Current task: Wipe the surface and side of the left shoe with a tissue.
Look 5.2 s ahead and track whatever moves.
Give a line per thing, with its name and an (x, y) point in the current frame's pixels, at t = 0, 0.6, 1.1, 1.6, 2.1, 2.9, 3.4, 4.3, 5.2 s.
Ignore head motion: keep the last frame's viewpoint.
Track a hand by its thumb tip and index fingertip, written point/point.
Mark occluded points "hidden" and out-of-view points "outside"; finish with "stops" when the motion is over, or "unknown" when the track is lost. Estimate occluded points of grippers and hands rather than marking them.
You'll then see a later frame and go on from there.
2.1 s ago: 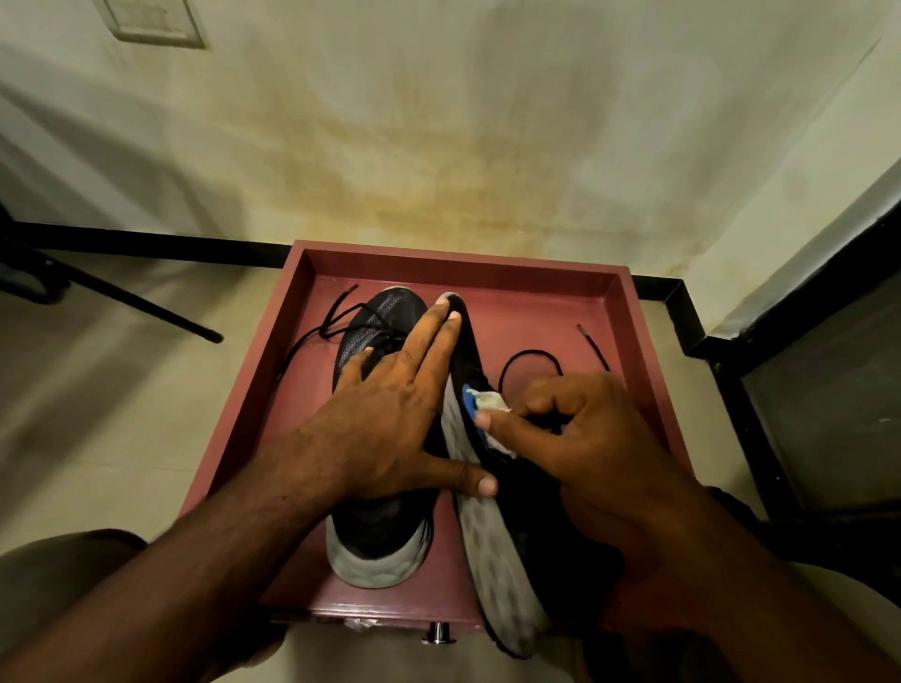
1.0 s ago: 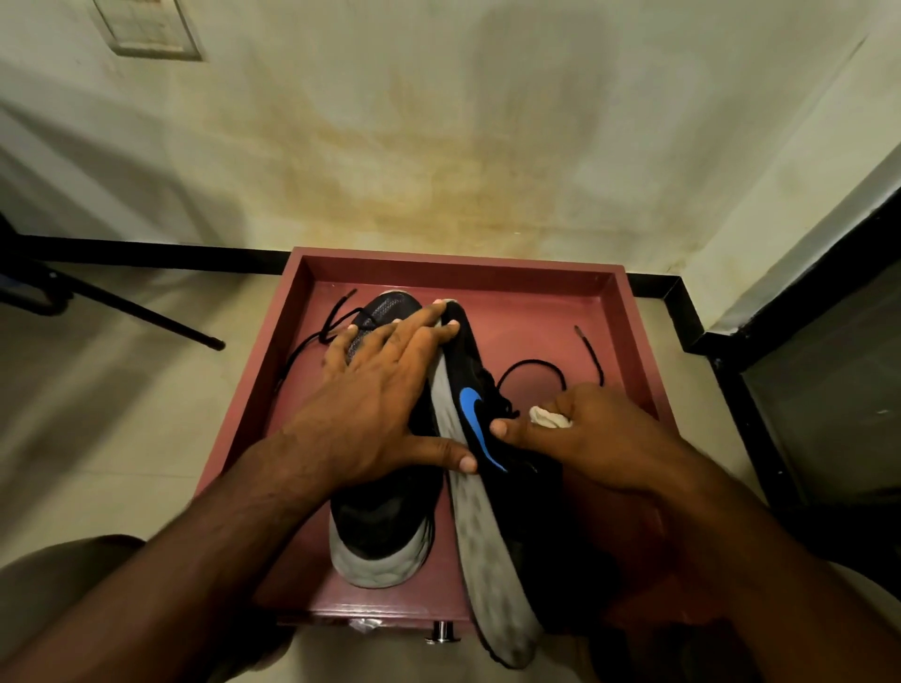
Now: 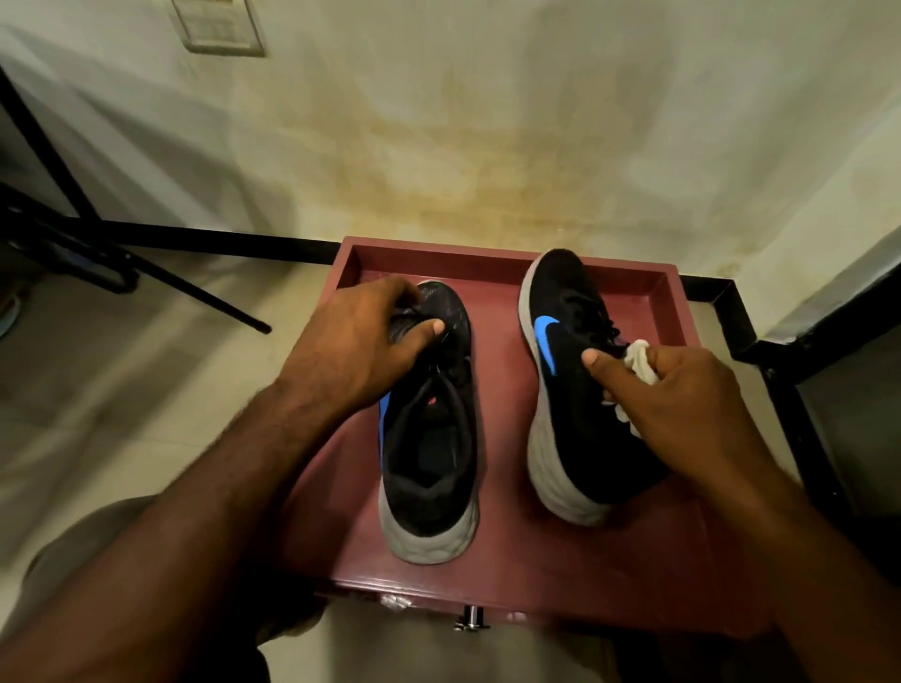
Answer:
black sneaker with blue swoosh: (584, 387) (563, 385) (522, 316) (494, 370) (489, 367) (549, 396) (559, 392) (551, 385) (606, 389)
crumpled white tissue: (638, 366) (639, 319) (484, 363) (591, 309) (569, 307) (582, 311) (692, 251) (655, 255) (554, 333)
left hand: (443, 322)/(422, 296) (570, 474)/(554, 428) (472, 257)/(486, 318) (423, 254)/(464, 304) (421, 253)/(457, 291) (648, 569)/(611, 510) (650, 521)/(627, 515) (628, 505)/(649, 481) (430, 393)/(436, 347)
right hand: (588, 350)/(622, 402) (647, 317)/(663, 299) (514, 435)/(502, 378) (596, 314)/(571, 303) (605, 315)/(570, 327) (557, 345)/(550, 373) (680, 277)/(676, 260) (673, 292)/(667, 269) (560, 373)/(567, 344)

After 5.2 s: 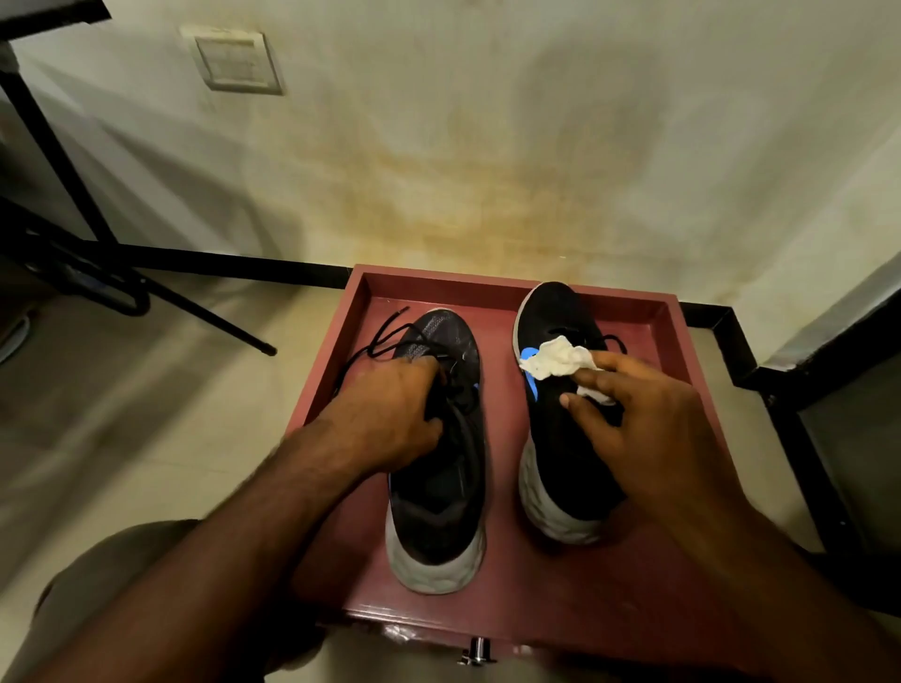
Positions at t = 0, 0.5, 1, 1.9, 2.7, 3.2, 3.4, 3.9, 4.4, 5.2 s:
black sneaker with blue swoosh: (439, 448) (410, 435) (441, 476) (465, 428) (456, 453) (447, 458) (459, 461) (452, 435) (449, 436) (456, 458)
crumpled white tissue: (560, 362) (509, 431) (587, 348) (362, 538) (444, 423) (486, 423) (452, 425) (413, 465) (426, 472) (444, 463)
left hand: (440, 419)/(445, 374) (387, 373)/(427, 361) (417, 436)/(455, 419) (400, 427)/(412, 433) (395, 433)/(395, 431) (429, 364)/(402, 423) (438, 434)/(413, 450) (428, 390)/(403, 438) (432, 444)/(404, 452) (433, 441)/(413, 462)
right hand: (567, 401)/(573, 373) (530, 445)/(517, 446) (605, 380)/(593, 345) (399, 577)/(381, 534) (495, 444)/(465, 421) (504, 425)/(485, 405) (457, 469)/(453, 435) (452, 487)/(429, 474) (440, 492)/(432, 460) (461, 459)/(455, 443)

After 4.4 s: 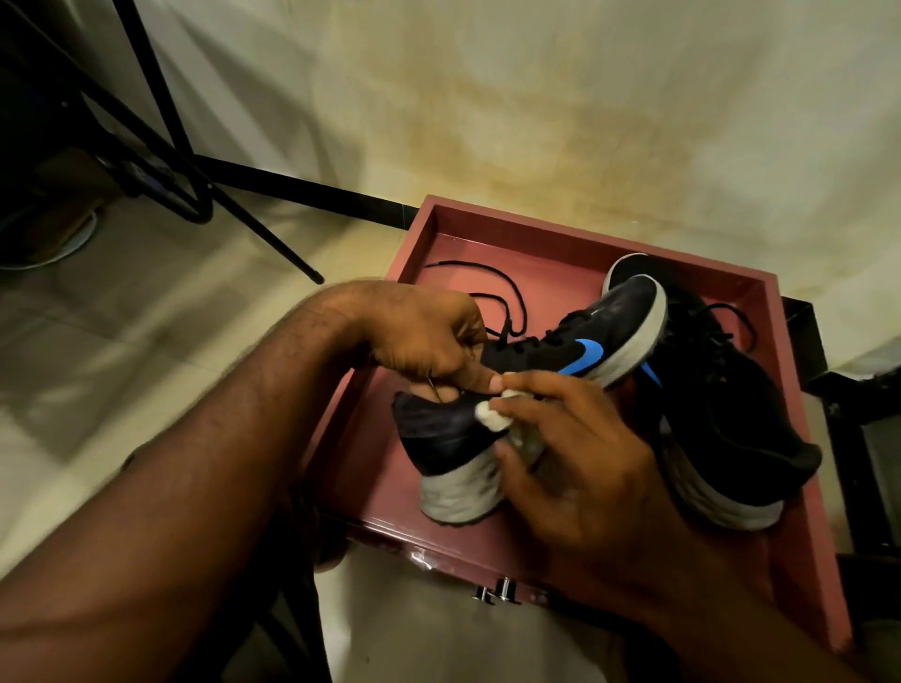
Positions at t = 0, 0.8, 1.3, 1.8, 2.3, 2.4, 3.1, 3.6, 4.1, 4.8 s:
black sneaker with blue swoosh: (524, 380) (526, 404) (532, 399) (529, 405) (553, 393) (550, 392) (500, 409) (522, 383) (536, 314) (526, 405)
crumpled white tissue: (497, 413) (514, 407) (510, 403) (535, 390) (400, 442) (395, 439) (566, 365) (612, 364) (679, 347) (545, 421)
left hand: (503, 386)/(471, 390) (502, 384)/(477, 402) (511, 380)/(494, 400) (514, 383)/(502, 400) (521, 380)/(498, 402) (520, 379)/(498, 401) (509, 362)/(468, 388) (512, 351)/(476, 330) (492, 258)/(503, 265) (522, 407)/(524, 337)
right hand: (508, 434)/(505, 402) (534, 406)/(528, 389) (524, 411)/(528, 400) (546, 394)/(548, 382) (441, 483)/(413, 443) (436, 482)/(409, 445) (587, 377)/(571, 359) (633, 379)/(624, 379) (710, 335)/(687, 342) (561, 427)/(555, 387)

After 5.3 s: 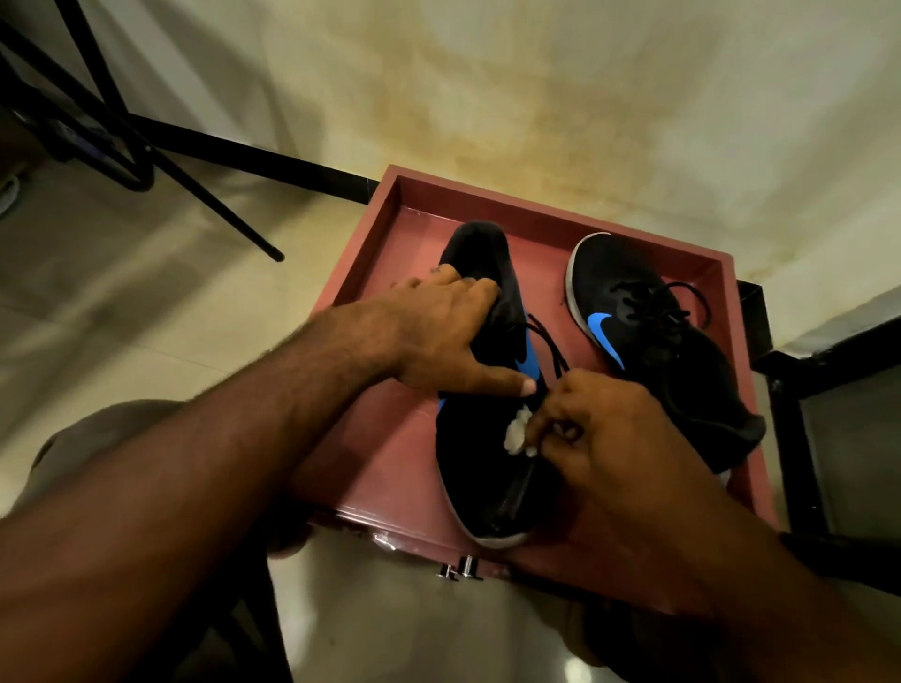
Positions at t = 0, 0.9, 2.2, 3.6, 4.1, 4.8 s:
black sneaker with blue swoosh: (489, 391) (481, 390) (482, 384) (503, 388) (510, 378) (525, 391)
crumpled white tissue: (520, 432) (545, 376) (516, 380) (540, 488) (586, 444) (665, 367)
left hand: (523, 388)/(481, 324) (531, 347)/(512, 293) (502, 386)/(502, 282) (496, 386)/(525, 300) (502, 381)/(520, 287) (569, 398)/(530, 313)
right hand: (537, 444)/(524, 443) (557, 399)/(545, 383) (526, 391)/(525, 398) (565, 491)/(550, 496) unknown

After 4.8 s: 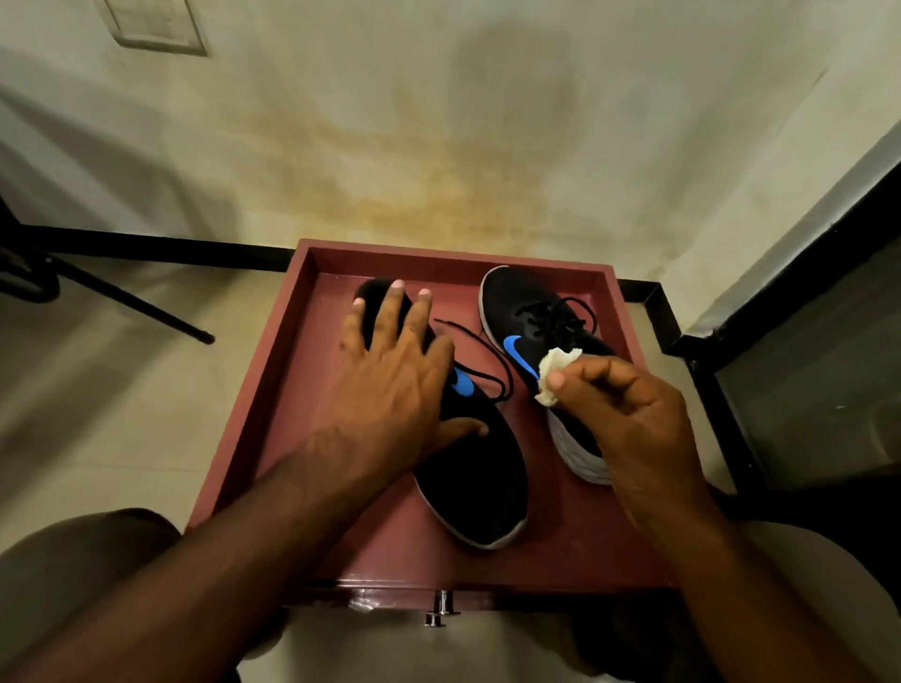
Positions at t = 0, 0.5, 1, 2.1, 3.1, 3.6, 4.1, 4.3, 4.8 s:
black sneaker with blue swoosh: (453, 420) (444, 408) (445, 412) (443, 415) (407, 446) (414, 444) (413, 441) (413, 450) (405, 445)
crumpled white tissue: (555, 373) (609, 337) (465, 443) (440, 487) (559, 425) (445, 459) (345, 472) (481, 449) (446, 450)
left hand: (490, 418)/(445, 349) (408, 407)/(443, 346) (433, 450)/(431, 326) (446, 437)/(440, 330) (433, 419)/(373, 405) (436, 415)/(391, 407) (439, 415)/(393, 407) (445, 416)/(413, 407) (440, 407)/(409, 410)
right hand: (557, 380)/(556, 382) (616, 349)/(615, 327) (477, 445)/(476, 410) (471, 486)/(452, 502) (572, 429)/(569, 410) (465, 474)/(448, 465) (373, 496)/(354, 489) (498, 455)/(491, 458) (461, 466)/(456, 465)

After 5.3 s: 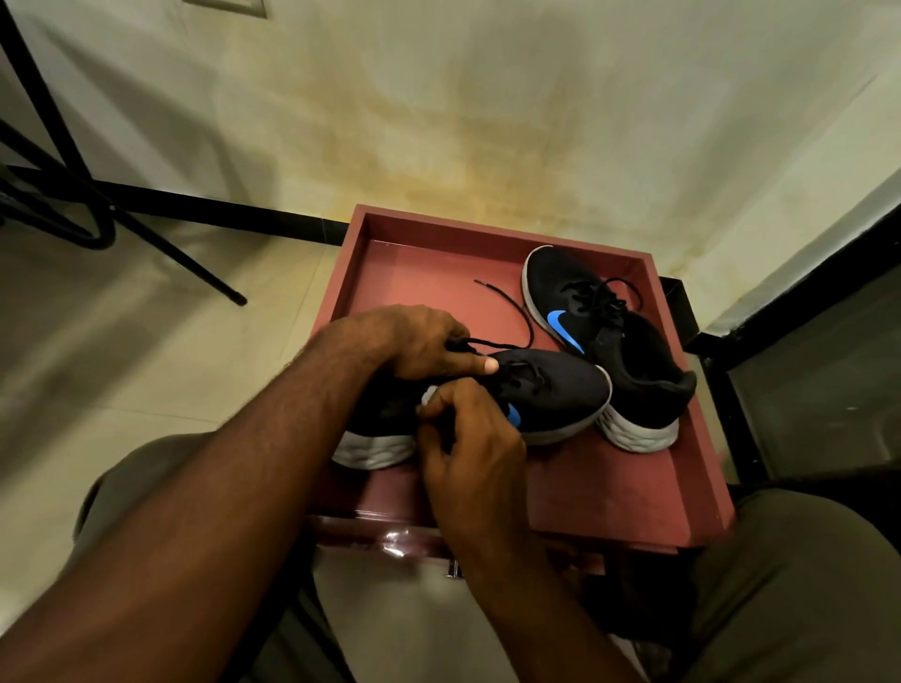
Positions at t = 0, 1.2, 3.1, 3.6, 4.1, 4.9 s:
black sneaker with blue swoosh: (472, 394) (470, 400) (456, 407) (456, 407) (456, 407) (449, 414)
crumpled white tissue: (428, 396) (434, 412) (494, 418) (493, 416) (494, 415) (518, 378)
right hand: (432, 421)/(434, 417) (449, 441)/(445, 433) (501, 437)/(498, 431) (501, 425)/(494, 442) (497, 427)/(503, 429) (506, 410)/(503, 393)

